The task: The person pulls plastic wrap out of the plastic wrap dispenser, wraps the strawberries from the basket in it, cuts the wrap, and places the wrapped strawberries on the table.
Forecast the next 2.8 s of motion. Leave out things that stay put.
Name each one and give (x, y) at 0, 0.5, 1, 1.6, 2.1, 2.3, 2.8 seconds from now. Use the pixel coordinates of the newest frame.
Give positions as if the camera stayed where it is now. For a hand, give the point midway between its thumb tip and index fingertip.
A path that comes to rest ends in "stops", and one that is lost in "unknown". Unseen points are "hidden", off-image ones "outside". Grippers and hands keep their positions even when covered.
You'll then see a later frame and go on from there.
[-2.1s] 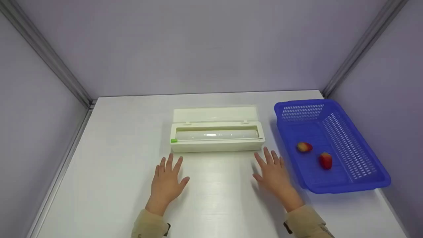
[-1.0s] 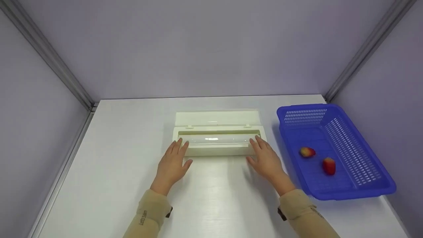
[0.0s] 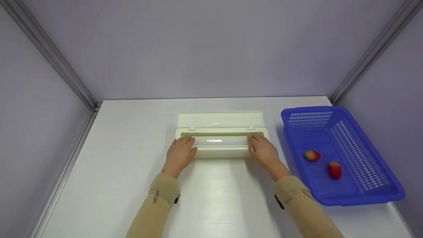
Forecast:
clear plastic wrap: (221, 141) (222, 141) (222, 140) (222, 138) (224, 136) (224, 134) (224, 130)
left hand: (196, 142) (195, 138) (194, 136) (191, 134) (191, 129) (190, 126) (189, 121)
right hand: (249, 140) (250, 136) (253, 136) (257, 134) (259, 128) (261, 126) (265, 119)

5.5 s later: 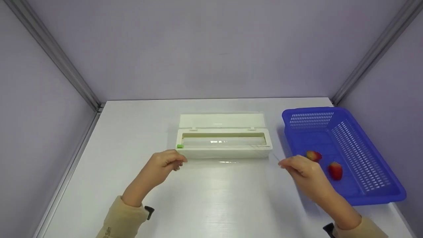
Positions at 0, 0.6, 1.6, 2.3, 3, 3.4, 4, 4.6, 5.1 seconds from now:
clear plastic wrap: hidden (227, 171) (225, 178) stops

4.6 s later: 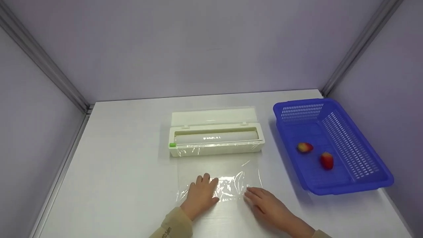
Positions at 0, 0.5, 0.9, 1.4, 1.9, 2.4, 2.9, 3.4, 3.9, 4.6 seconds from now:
red strawberry: (327, 161) (327, 161) (327, 161) (323, 161) (324, 162) (324, 150) (299, 142) (252, 154) (226, 175) (223, 183)
right hand: (250, 197) (304, 163) (326, 148) (318, 157) (323, 161) (318, 147) (293, 138) (249, 153) (224, 171) (223, 180)

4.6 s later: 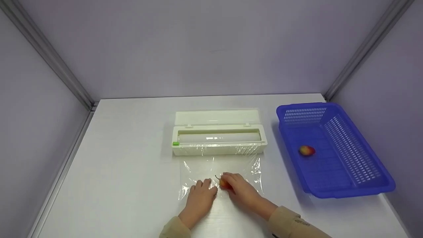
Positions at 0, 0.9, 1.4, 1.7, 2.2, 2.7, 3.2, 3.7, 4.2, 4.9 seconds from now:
red strawberry: (225, 183) (223, 182) (226, 180) (227, 178) (225, 177) (225, 179) (226, 178) (227, 176) stops
left hand: (216, 190) (214, 181) (201, 184) (190, 184) (185, 177) (179, 169) (217, 176) (224, 175) (229, 175) (230, 176)
right hand: (224, 181) (221, 178) (223, 180) (224, 177) (225, 173) (225, 173) (225, 171) (229, 167) (250, 184) (260, 175)

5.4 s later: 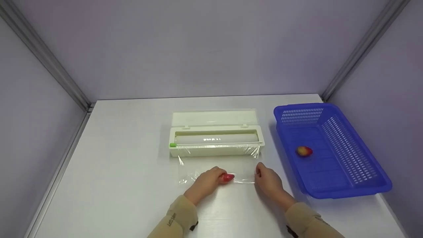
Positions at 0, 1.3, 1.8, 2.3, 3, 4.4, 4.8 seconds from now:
red strawberry: (227, 178) (226, 175) (225, 175) (222, 175) (222, 174) (221, 170) (222, 165)
left hand: (227, 175) (227, 170) (226, 170) (223, 170) (221, 169) (184, 168) (182, 163)
right hand: (257, 173) (246, 177) (231, 173) (226, 172) (224, 172) (224, 167) (224, 164)

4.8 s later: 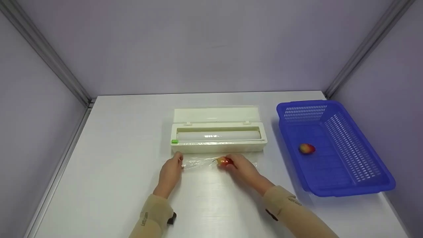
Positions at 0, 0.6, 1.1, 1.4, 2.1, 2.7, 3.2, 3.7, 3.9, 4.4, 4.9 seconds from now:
green slide cutter: (174, 141) (174, 141) (174, 141) (174, 141) (174, 141) (174, 141) (174, 141) (174, 141) (173, 142) (178, 141) (208, 141)
left hand: (183, 160) (185, 162) (184, 160) (183, 160) (178, 139) stops
right hand: (226, 161) (225, 158) (224, 158) (223, 158) (226, 158) (225, 159) (193, 143) (179, 141) (179, 139) (184, 140) (212, 140)

